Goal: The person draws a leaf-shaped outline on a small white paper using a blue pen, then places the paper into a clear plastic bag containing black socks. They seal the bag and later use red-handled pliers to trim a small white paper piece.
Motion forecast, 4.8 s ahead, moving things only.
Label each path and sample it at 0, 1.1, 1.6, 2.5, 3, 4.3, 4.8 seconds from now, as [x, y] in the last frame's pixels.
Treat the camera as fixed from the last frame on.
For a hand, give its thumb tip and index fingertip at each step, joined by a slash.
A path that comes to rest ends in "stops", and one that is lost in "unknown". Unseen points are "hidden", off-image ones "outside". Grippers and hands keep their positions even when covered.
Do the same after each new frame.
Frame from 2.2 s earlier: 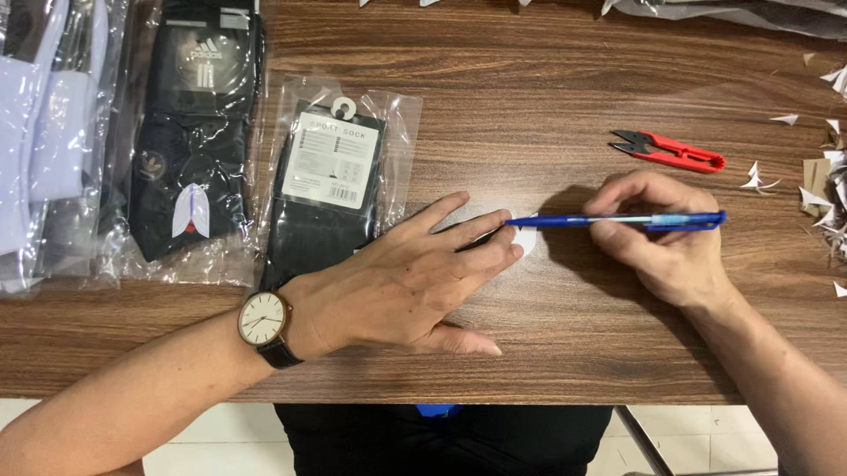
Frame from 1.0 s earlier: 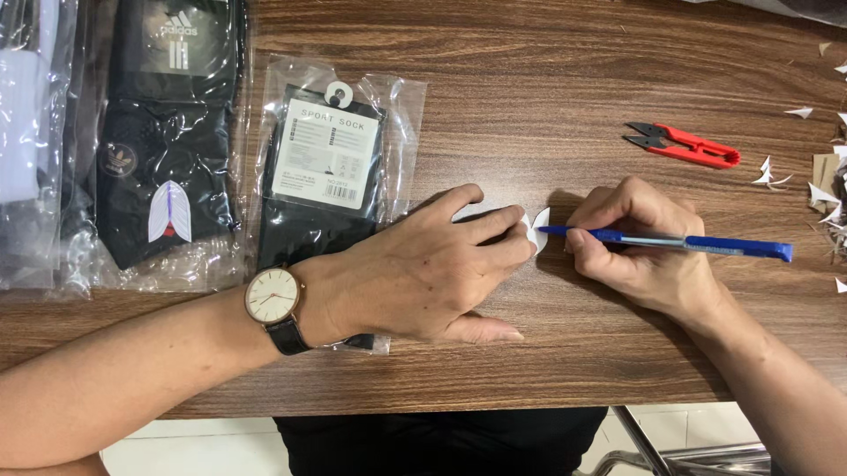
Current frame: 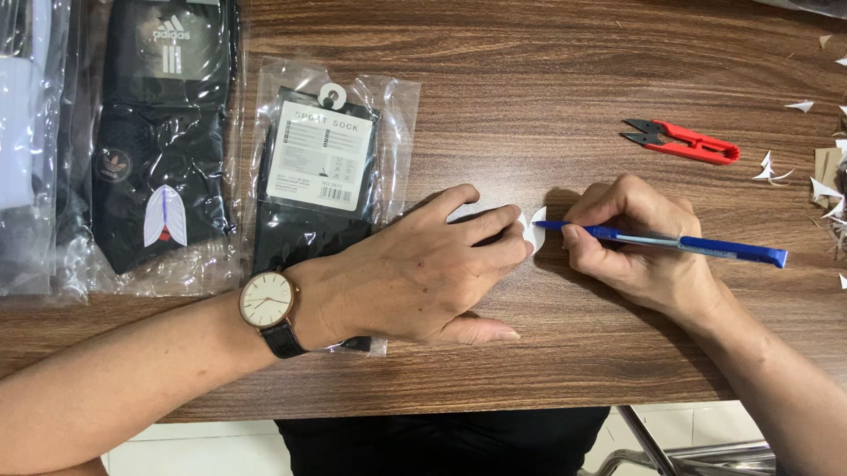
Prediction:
blue ballpoint pen: [660, 242] [672, 232] [675, 232] [678, 238] [677, 243] [669, 258] [657, 264]
left hand: [507, 345]/[496, 267] [513, 345]/[507, 259] [513, 345]/[512, 258] [513, 345]/[516, 257] [510, 345]/[511, 258] [505, 347]/[479, 275] [505, 348]/[488, 271]
right hand: [564, 231]/[593, 225] [573, 213]/[604, 212] [579, 214]/[610, 214] [580, 225]/[610, 224] [577, 234]/[604, 231] [569, 257]/[594, 250] [560, 267]/[582, 255]

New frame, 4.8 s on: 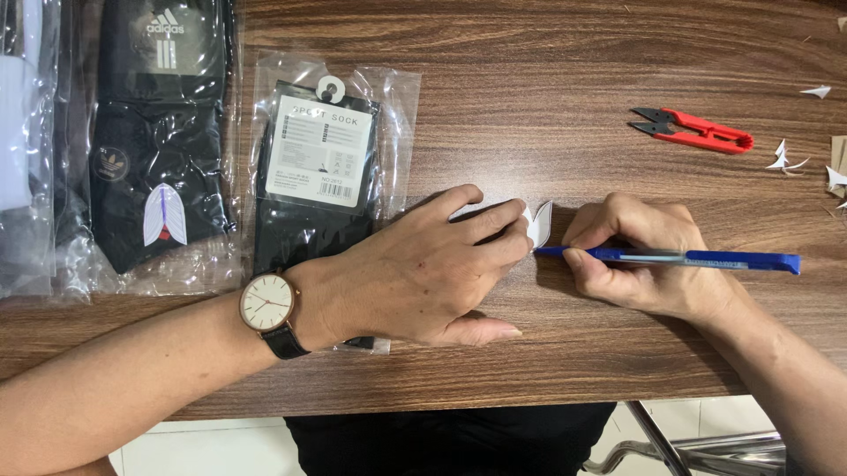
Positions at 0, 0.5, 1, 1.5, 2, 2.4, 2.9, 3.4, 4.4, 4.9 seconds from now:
blue ballpoint pen: [667, 258] [686, 233] [672, 235] [673, 248] [714, 207] [682, 226] [681, 230] [679, 229] stops
white leaf-shaped paper cutout: [537, 226] [540, 229] [540, 230] [542, 228] [543, 228] [546, 244] stops
left hand: [509, 344]/[492, 265] [515, 343]/[500, 260] [514, 341]/[500, 255] [512, 340]/[477, 269] [512, 343]/[535, 248] [500, 354]/[519, 266] [499, 352]/[509, 272] stops
right hand: [566, 261]/[589, 248] [584, 228]/[608, 224] [575, 231]/[597, 227] [574, 247]/[597, 239] [618, 203]/[636, 203] [586, 239]/[606, 233] [582, 241]/[605, 235] [579, 240]/[604, 234] [585, 218]/[606, 214] [581, 220]/[604, 216]

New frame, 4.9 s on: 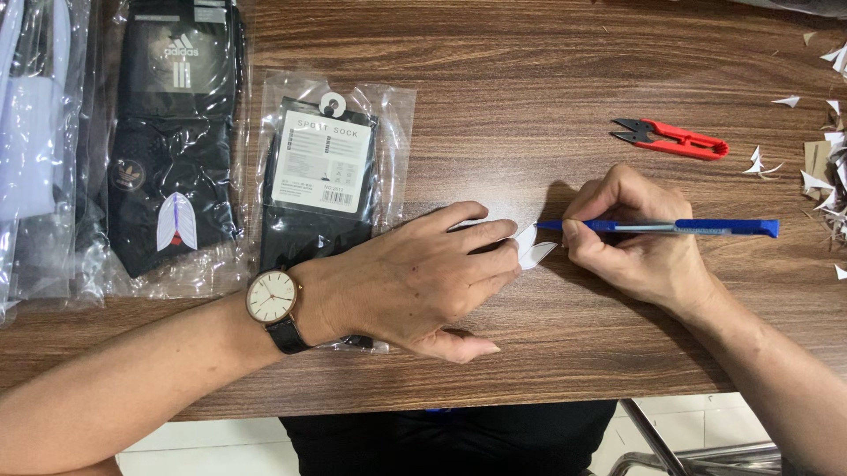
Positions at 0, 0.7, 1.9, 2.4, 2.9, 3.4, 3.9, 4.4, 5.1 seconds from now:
blue ballpoint pen: [656, 226] [662, 226] [642, 241] [637, 244] [637, 243] [640, 246] [657, 227] [644, 235] [643, 234]
left hand: [493, 355]/[492, 277] [491, 356]/[514, 263] [491, 356]/[518, 264] [489, 355]/[514, 263] [484, 352]/[515, 263] [466, 330]/[516, 272] [466, 332]/[524, 263] [472, 340]/[524, 270] [473, 342]/[525, 270]
right hand: [565, 226]/[587, 222] [574, 217]/[592, 217] [556, 240]/[577, 234] [552, 250]/[570, 241] [556, 254]/[573, 245] [557, 260]/[577, 251] [582, 237]/[593, 225] [568, 254]/[580, 247] [565, 248]/[577, 243]

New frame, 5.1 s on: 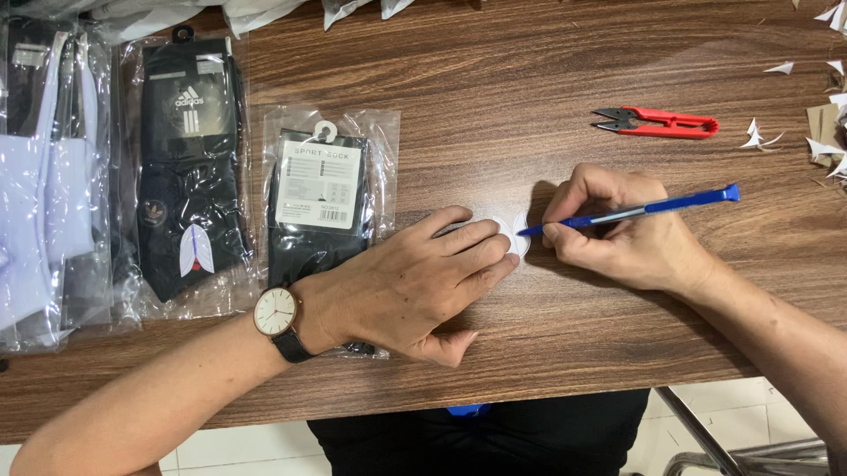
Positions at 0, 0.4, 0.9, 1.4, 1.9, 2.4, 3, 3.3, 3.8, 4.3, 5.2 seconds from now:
right hand: [552, 236]/[564, 230] [555, 221]/[567, 213] [555, 217]/[569, 211] [558, 244]/[569, 237] [551, 244]/[569, 236] [553, 237]/[567, 231] [555, 221]/[571, 215] [554, 218]/[570, 212] [553, 225]/[570, 218] [555, 240]/[572, 236] [555, 230]/[571, 226]

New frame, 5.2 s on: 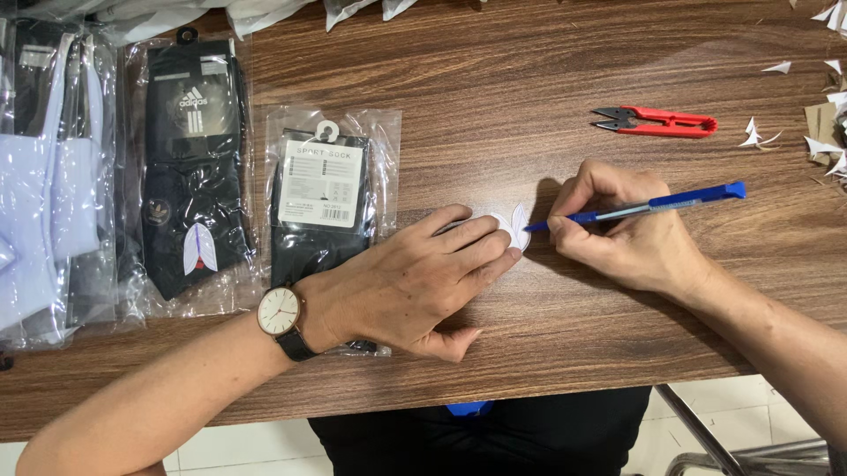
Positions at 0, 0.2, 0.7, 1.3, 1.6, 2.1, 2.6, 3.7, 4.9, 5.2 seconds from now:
blue ballpoint pen: [634, 209] [636, 204] [638, 202] [638, 212] [633, 215] [635, 210] [638, 202] [633, 216] [650, 197] [639, 207]
right hand: [556, 228]/[572, 224] [555, 222]/[572, 218] [555, 216]/[571, 212] [561, 236]/[575, 232] [556, 236]/[573, 234] [557, 230]/[573, 226] [557, 217]/[574, 213] [558, 236]/[575, 232] [577, 214]/[586, 207] [565, 234]/[578, 230]

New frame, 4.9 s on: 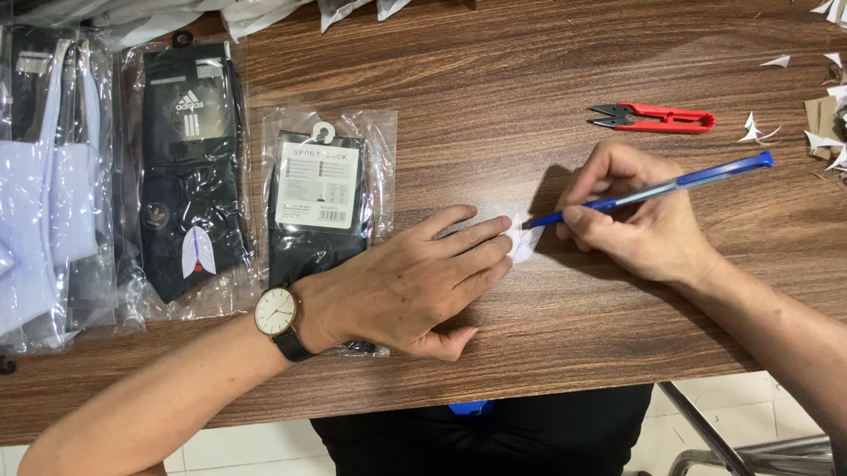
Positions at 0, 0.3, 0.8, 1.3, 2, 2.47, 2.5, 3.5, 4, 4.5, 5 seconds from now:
blue ballpoint pen: [647, 193] [636, 203] [631, 208] [632, 202] [633, 197] [632, 206] [631, 209] [630, 209] [627, 202] [630, 209] [630, 213]
right hand: [574, 211]/[584, 204] [562, 231]/[575, 227] [560, 236]/[570, 232] [558, 226]/[571, 224] [554, 217]/[569, 211] [557, 232]/[570, 229] [557, 234]/[570, 232] [553, 235]/[569, 231] [548, 224]/[564, 217] [554, 233]/[567, 229] [556, 236]/[568, 235]

